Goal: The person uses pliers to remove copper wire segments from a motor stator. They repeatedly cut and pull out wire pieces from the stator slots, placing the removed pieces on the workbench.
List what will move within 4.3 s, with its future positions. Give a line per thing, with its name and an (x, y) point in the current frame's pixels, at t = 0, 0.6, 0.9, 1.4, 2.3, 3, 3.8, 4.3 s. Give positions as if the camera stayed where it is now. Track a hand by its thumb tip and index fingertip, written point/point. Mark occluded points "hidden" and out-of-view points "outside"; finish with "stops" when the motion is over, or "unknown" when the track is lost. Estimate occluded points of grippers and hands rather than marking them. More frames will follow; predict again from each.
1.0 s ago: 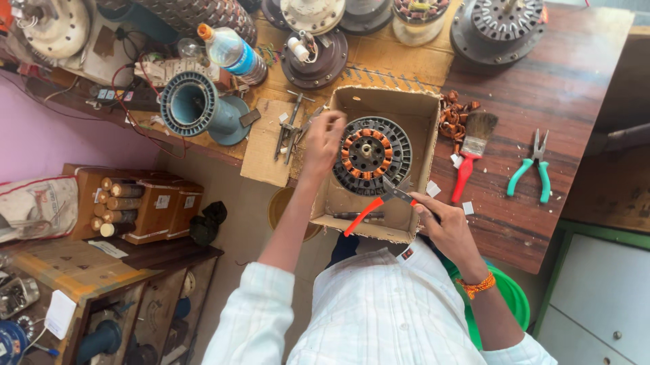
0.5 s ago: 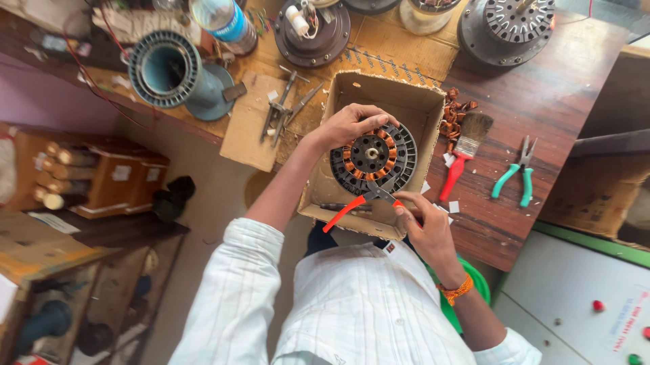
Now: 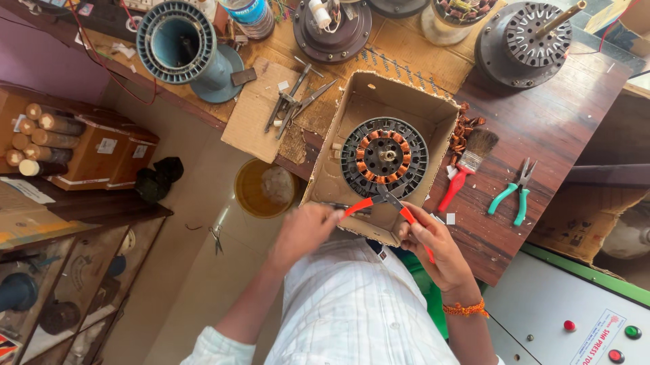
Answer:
red-handled cutting pliers: (384, 206) (375, 220) (363, 228) (362, 225) (440, 195) (404, 203) (390, 210) (396, 213)
left hand: (342, 208)/(339, 211) (360, 259)/(353, 263) (319, 223)/(321, 223) (302, 209)/(306, 205) (419, 206)/(435, 221) (353, 156)/(355, 162) (416, 126)/(422, 139) (390, 110)/(388, 113)
right hand: (415, 225)/(399, 208) (380, 226)/(353, 237) (356, 241)/(344, 243) (354, 240)/(348, 238) (452, 202)/(451, 185) (435, 217)/(431, 203) (420, 222)/(416, 209) (431, 216)/(414, 210)

